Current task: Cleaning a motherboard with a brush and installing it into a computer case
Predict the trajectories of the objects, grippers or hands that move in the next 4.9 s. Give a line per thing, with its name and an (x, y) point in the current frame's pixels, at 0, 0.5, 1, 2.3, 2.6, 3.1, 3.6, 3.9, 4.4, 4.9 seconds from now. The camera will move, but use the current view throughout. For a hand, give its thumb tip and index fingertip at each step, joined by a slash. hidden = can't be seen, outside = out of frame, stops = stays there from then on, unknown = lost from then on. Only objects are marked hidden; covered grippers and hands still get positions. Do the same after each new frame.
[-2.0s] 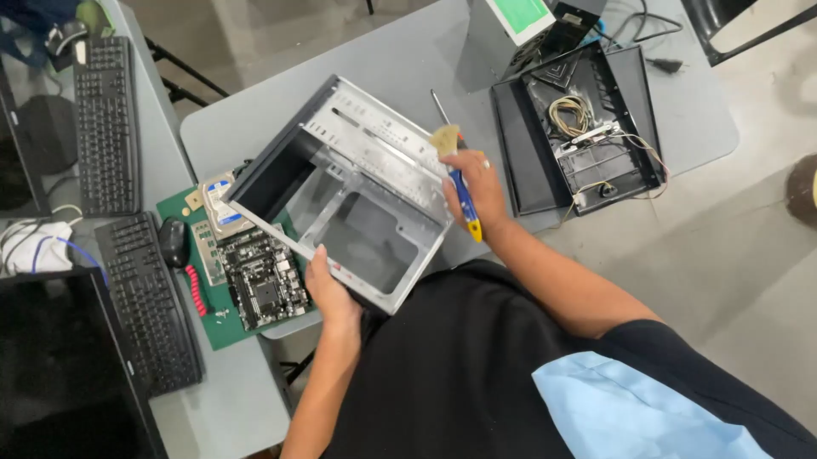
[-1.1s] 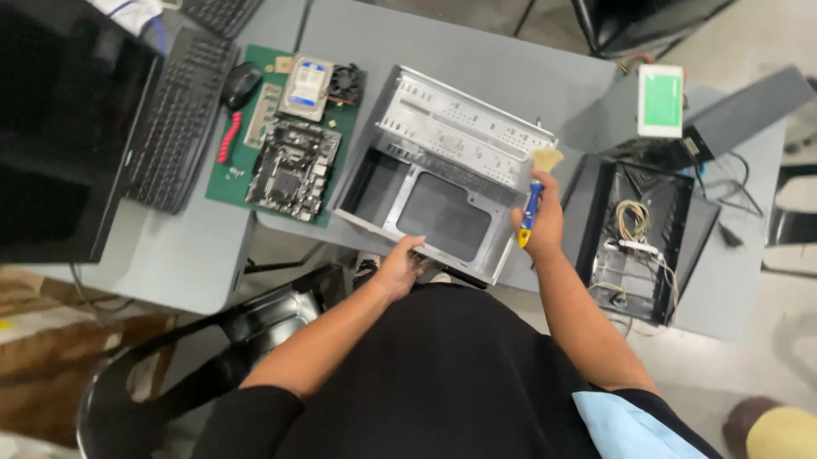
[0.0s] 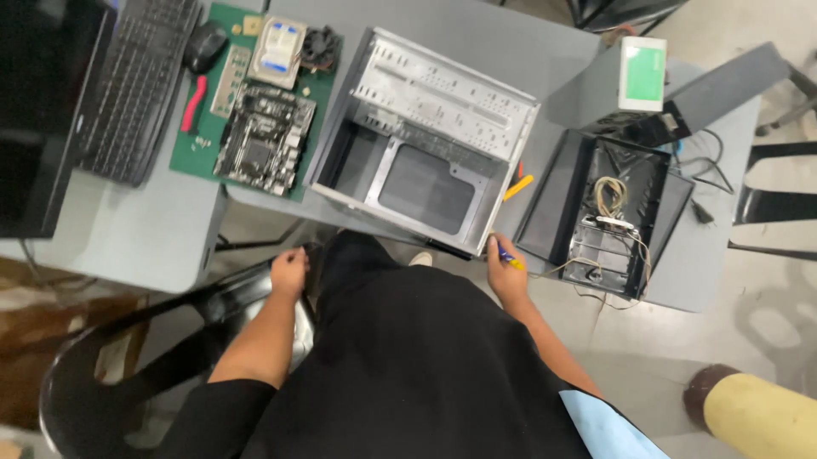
blue and yellow paintbrush: (506, 258) (539, 237) (538, 258) (486, 207) (470, 207) stops
left hand: (302, 250)/(303, 254) (244, 176)/(233, 176) (239, 176)/(217, 172) (231, 176)/(219, 177) (231, 176)/(217, 178) (231, 178)/(207, 168) (210, 164)/(227, 175) (214, 167)/(228, 167) (221, 153)/(237, 163) (229, 126)/(238, 160)
right hand: (491, 240)/(489, 236) (533, 221)/(525, 220) (536, 239)/(527, 236) (476, 188)/(469, 181) (457, 192)/(452, 187) stops

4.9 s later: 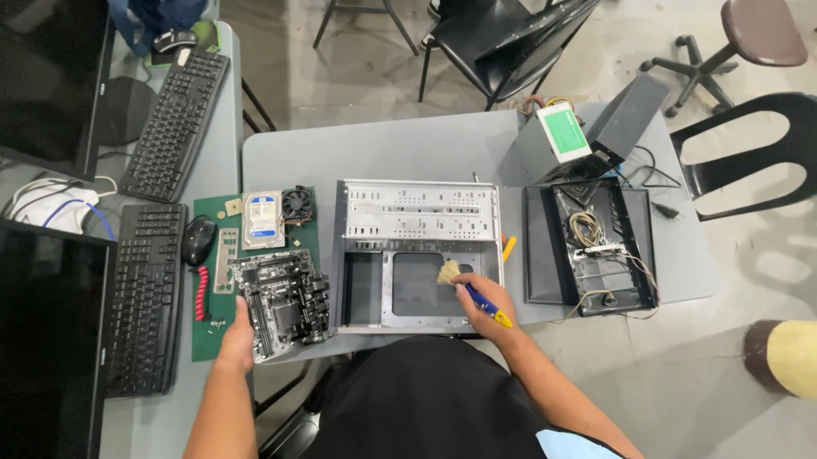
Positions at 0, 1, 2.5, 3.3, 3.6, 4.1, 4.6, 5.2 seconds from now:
blue and yellow paintbrush: (475, 295) (474, 293) (357, 272) (346, 270) (346, 295) (347, 295) (352, 263) (349, 254)
black motherboard: (283, 303) (323, 247) (370, 247) (363, 242) (374, 242) (362, 241) stops
left hand: (235, 300)/(249, 324) (268, 258)/(312, 246) (321, 240)/(368, 250) (315, 236)/(354, 262) (319, 246)/(361, 262) (312, 235)/(360, 254) (309, 246)/(356, 254) (321, 240)/(365, 249)
right hand: (459, 286)/(453, 281) (460, 284)/(452, 272) (344, 276)/(341, 265) (332, 271)/(330, 261) (329, 297)/(336, 293) (331, 298)/(335, 288) (334, 262)/(331, 252) (339, 248)/(335, 237)

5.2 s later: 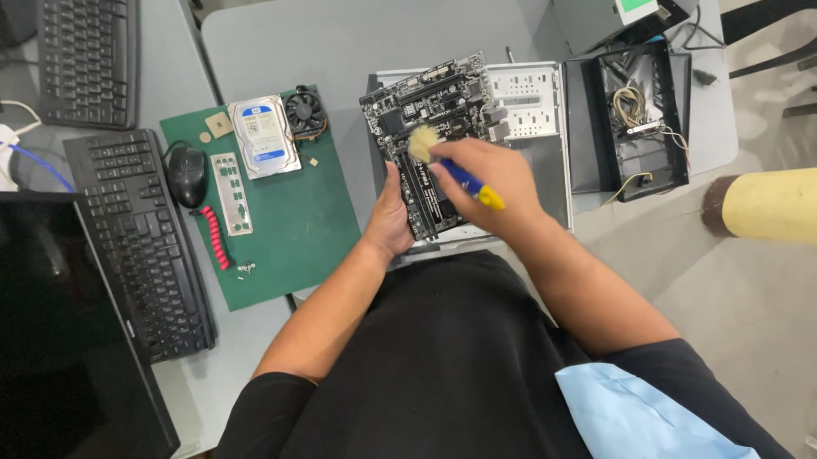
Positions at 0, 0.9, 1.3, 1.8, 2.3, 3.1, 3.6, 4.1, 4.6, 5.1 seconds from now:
blue and yellow paintbrush: (456, 171) (521, 147) (509, 124) (481, 142) (510, 125) (509, 130) (527, 124) (610, 120) (611, 140) (607, 136)
black motherboard: (438, 144) (445, 153) (450, 157) (448, 159) (465, 175) (470, 178) (468, 182) (454, 184) (451, 181) (432, 168)
left hand: (389, 155)/(439, 159) (388, 173)/(417, 171) (400, 179)/(416, 170) (401, 168)/(438, 167) (405, 176)/(432, 185) (407, 177)/(436, 186) (410, 180)/(436, 196) (385, 187)/(413, 193) (397, 175)/(427, 181) (361, 177)/(387, 176)
right hand: (441, 165)/(434, 151) (491, 134)/(486, 133) (495, 114)/(478, 109) (461, 137)/(445, 128) (500, 110)/(482, 112) (490, 117)/(474, 110) (510, 107)/(492, 107) (603, 94)/(571, 91) (608, 118)/(585, 106) (600, 116)/(573, 110)

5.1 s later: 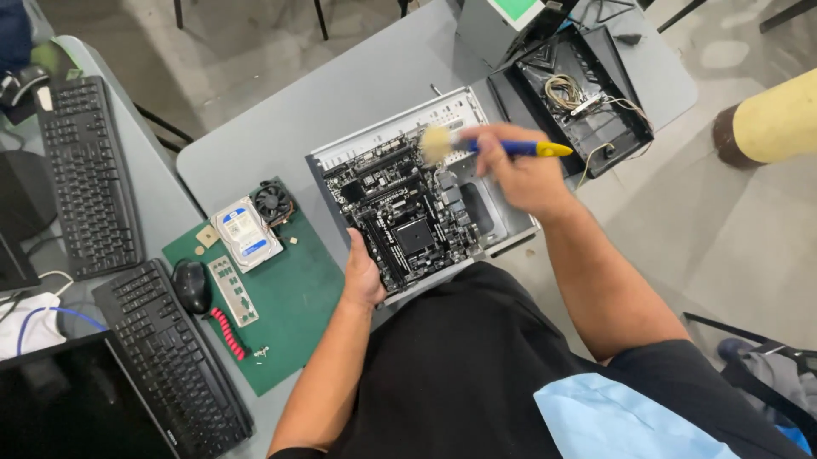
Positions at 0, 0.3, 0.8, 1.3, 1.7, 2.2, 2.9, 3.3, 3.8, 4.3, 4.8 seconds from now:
blue and yellow paintbrush: (495, 147) (505, 127) (474, 132) (493, 134) (493, 139) (431, 212) (444, 217) (436, 216) (436, 216) (452, 219) (476, 216)
black motherboard: (403, 212) (403, 209) (404, 210) (409, 213) (400, 204) (392, 200) stops
left hand: (342, 241)/(367, 232) (344, 238)/(373, 229) (345, 229)/(382, 225) (350, 235)/(382, 231) (344, 217)/(392, 210) (346, 215)/(390, 203) (347, 221)/(382, 216) (344, 218)/(384, 214) (347, 218)/(386, 208) (349, 224)/(378, 212) (352, 221)/(387, 210)
right hand: (480, 133)/(459, 136) (496, 115)/(474, 120) (468, 116)/(440, 122) (494, 115)/(471, 124) (490, 128)/(473, 133) (426, 218)/(415, 200) (437, 220)/(440, 207) (431, 226)/(426, 210) (428, 217)/(432, 211) (447, 218)/(444, 216) (470, 219)/(461, 212)

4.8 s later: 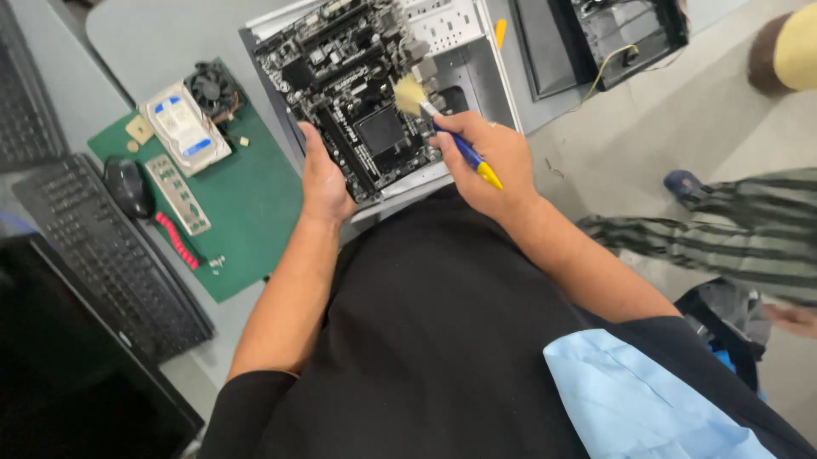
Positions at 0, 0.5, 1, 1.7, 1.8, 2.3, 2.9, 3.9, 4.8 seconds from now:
blue and yellow paintbrush: (449, 133) (480, 124) (491, 119) (481, 122) (464, 131) (433, 149) (420, 151) (430, 151) (441, 121)
black motherboard: (355, 99) (355, 100) (373, 110) (389, 115) (392, 115) (390, 113) (393, 111) (335, 70) (321, 111)
left hand: (302, 127)/(349, 115) (304, 148)/(339, 140) (324, 124)/(343, 124) (337, 113)/(331, 134) (334, 116)/(337, 132) (336, 118)/(338, 133) (340, 121)/(359, 123) (287, 130)/(320, 107) (273, 144)/(314, 125)
right hand: (441, 137)/(432, 125) (473, 126)/(466, 123) (484, 116)/(479, 109) (475, 114)/(467, 111) (452, 129)/(446, 123) (420, 149)/(416, 141) (409, 153)/(403, 142) (423, 143)/(409, 141) (442, 124)/(420, 117)

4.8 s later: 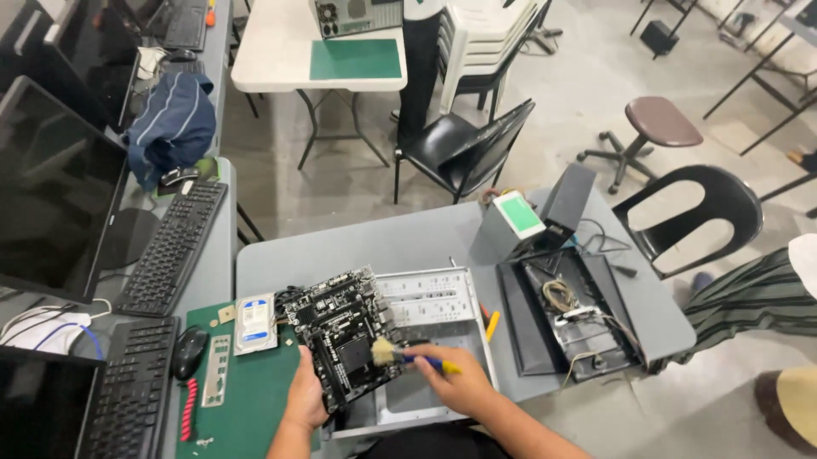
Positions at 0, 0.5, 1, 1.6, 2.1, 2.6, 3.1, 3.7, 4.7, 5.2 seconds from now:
blue and yellow paintbrush: (417, 360) (407, 347) (409, 364) (399, 346) (408, 341) (399, 362) (402, 330) (396, 322) (389, 348) (404, 344)
left hand: (303, 346)/(337, 342) (294, 349)/(323, 343) (295, 352)/(324, 343) (295, 354)/(316, 347) (305, 356)/(329, 354) (315, 342)/(338, 342) (298, 353)/(323, 344) (294, 361)/(312, 359) (291, 348)/(325, 340) (286, 357)/(306, 355)
right hand: (418, 362)/(405, 353) (407, 351)/(396, 345) (409, 368)/(396, 366) (399, 349)/(386, 343) (408, 347)/(398, 339) (397, 365)/(388, 361) (402, 334)/(392, 325) (393, 323)/(386, 316) (384, 349)/(379, 345) (401, 347)/(395, 341)

